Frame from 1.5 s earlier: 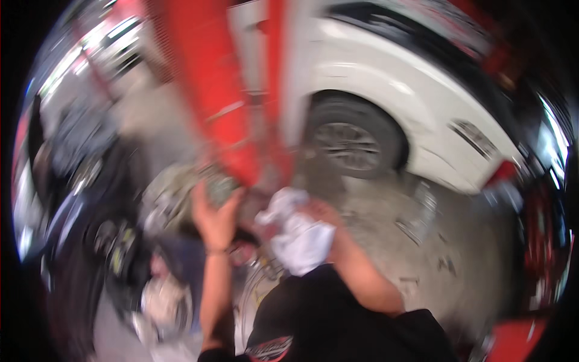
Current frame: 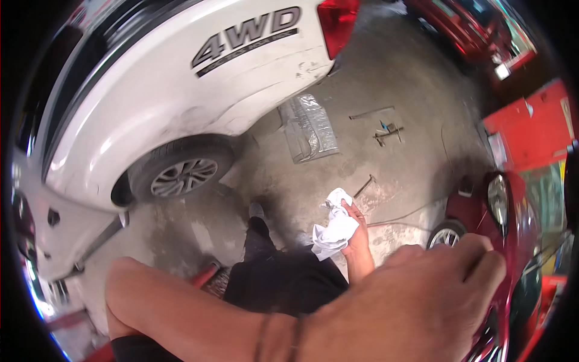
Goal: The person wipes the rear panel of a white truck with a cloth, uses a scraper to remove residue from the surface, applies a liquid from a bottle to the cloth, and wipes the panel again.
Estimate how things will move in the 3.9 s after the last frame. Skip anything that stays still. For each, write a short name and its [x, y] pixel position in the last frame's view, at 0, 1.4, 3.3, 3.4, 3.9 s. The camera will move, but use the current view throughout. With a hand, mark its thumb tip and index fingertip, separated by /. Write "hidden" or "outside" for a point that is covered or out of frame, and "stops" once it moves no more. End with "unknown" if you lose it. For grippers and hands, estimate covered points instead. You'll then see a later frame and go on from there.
white cloth: [333, 226] [291, 45] [334, 65] [334, 67] [337, 73]
left hand: [424, 348]/[457, 306] outside outside stops
right hand: [344, 203]/[341, 196] [305, 45]/[311, 39] [324, 50]/[329, 46] [328, 55]/[334, 51] [329, 54]/[331, 50]

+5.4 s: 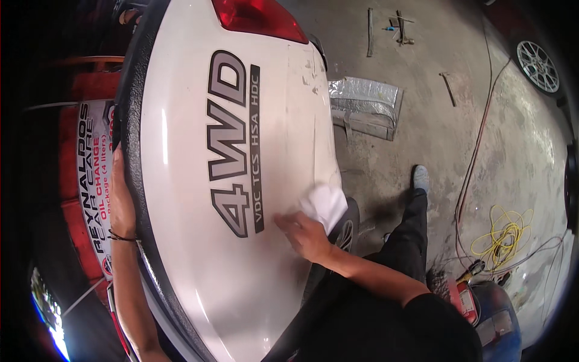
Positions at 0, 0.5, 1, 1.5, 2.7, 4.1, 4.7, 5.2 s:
white cloth: [324, 205] [317, 211] [342, 183] [350, 113] [347, 48] [341, 51] [340, 42] [333, 28]
left hand: [117, 157]/[128, 144] [112, 178]/[111, 159] [108, 201]/[104, 183] [101, 226]/[100, 211] [112, 200]/[113, 193] [98, 92]/[99, 89] [89, 132]/[96, 133] [102, 97]/[107, 102]
right hand: [290, 214]/[275, 200] [314, 198]/[310, 188] [324, 176]/[320, 164] [326, 108]/[326, 103] [317, 50]/[311, 41] [326, 47]/[321, 40] [326, 43]/[318, 36] [309, 29]/[298, 28]

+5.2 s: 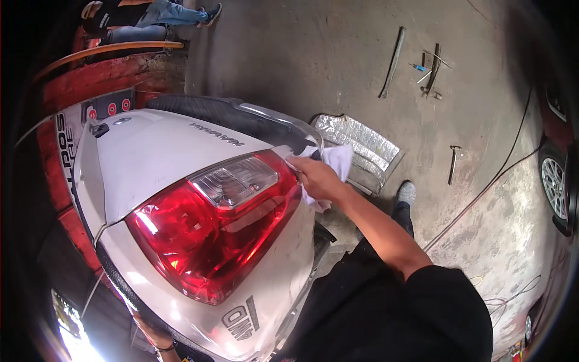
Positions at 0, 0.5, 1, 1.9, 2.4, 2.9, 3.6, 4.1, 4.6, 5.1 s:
white cloth: [331, 168] [304, 163] [305, 190] [334, 211] [321, 201] [326, 193] [338, 192] [329, 199] [312, 220] [333, 225]
left hand: [142, 319]/[134, 300] [145, 322]/[134, 307] [132, 325]/[121, 313] [115, 316]/[106, 301] [117, 319]/[117, 301] [126, 315]/[115, 298] [124, 313]/[112, 299] [123, 310]/[109, 295] [122, 304]/[104, 282] [123, 321]/[104, 285]
right hand: [299, 168]/[286, 157] [295, 159]/[280, 147] [308, 199]/[300, 173] [315, 218]/[315, 192] [318, 191]/[320, 177] [314, 184]/[317, 176] [314, 194]/[315, 184] [319, 196]/[313, 186] [314, 207]/[309, 198] [310, 222]/[309, 214]

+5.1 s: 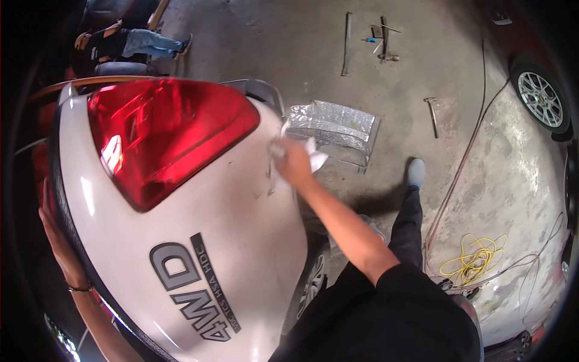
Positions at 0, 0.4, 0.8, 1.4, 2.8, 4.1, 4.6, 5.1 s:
white cloth: [301, 157] [350, 210] [412, 186] [384, 124] [480, 135] [450, 40] [393, 26] [239, 36]
silver foil sunshade: [333, 134] [333, 134] [333, 134] [332, 131] [389, 8] hidden [99, 205] [29, 205]
left hand: [42, 219]/[46, 189] [220, 213]/[206, 184] [337, 188]/[336, 186] [339, 167]/[339, 168] [382, 43]/[369, 36] unknown
right hand: [274, 158]/[271, 148] [344, 197]/[338, 195] [402, 177]/[393, 173] [371, 121]/[374, 118] [468, 123]/[467, 103] [442, 27]/[440, 25] [405, 24]/[405, 16] [212, 27]/[222, 38]

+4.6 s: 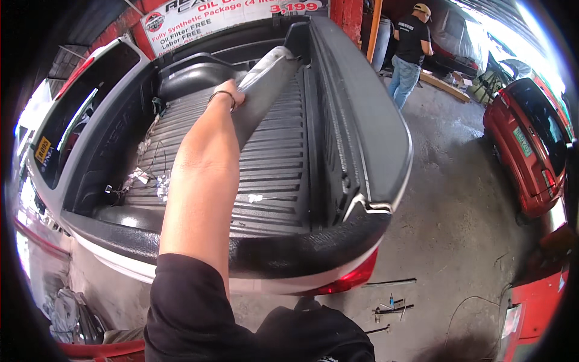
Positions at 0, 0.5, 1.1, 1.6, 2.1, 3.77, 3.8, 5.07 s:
white cloth: [388, 361] [382, 334] outside outside outside [208, 295] [212, 292] [261, 305]
silver foil sunshade: [262, 91] [334, 241] hidden hidden hidden hidden hidden hidden
left hand: [246, 96]/[236, 84] [324, 238]/[314, 100] outside outside outside [229, 289]/[212, 284] [230, 288]/[214, 281] [253, 292]/[235, 291]
right hand: [393, 359]/[400, 357] [395, 320]/[389, 314] outside/[303, 358] outside outside [181, 271]/[159, 270] [182, 271]/[160, 271] [181, 261]/[150, 253]

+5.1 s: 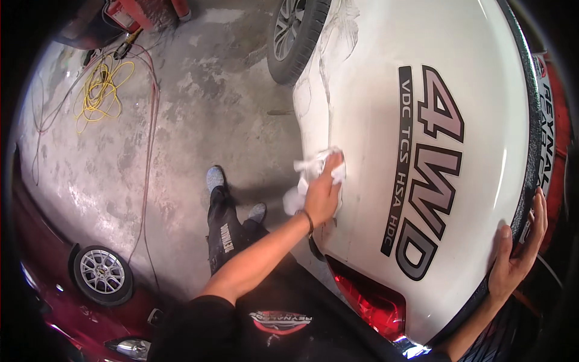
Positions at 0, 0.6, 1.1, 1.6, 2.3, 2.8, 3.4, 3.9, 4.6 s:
white cloth: [315, 179] [308, 91] [317, 219] [312, 217] [315, 246] [348, 246] [325, 242] [339, 262] [347, 232]
left hand: [335, 168]/[333, 139] [319, 94]/[311, 72] [324, 215]/[325, 191] [328, 227]/[329, 206] [341, 249]/[343, 233] [364, 260]/[377, 242] [359, 250]/[369, 233] [362, 273]/[382, 270] [359, 252]/[383, 254]

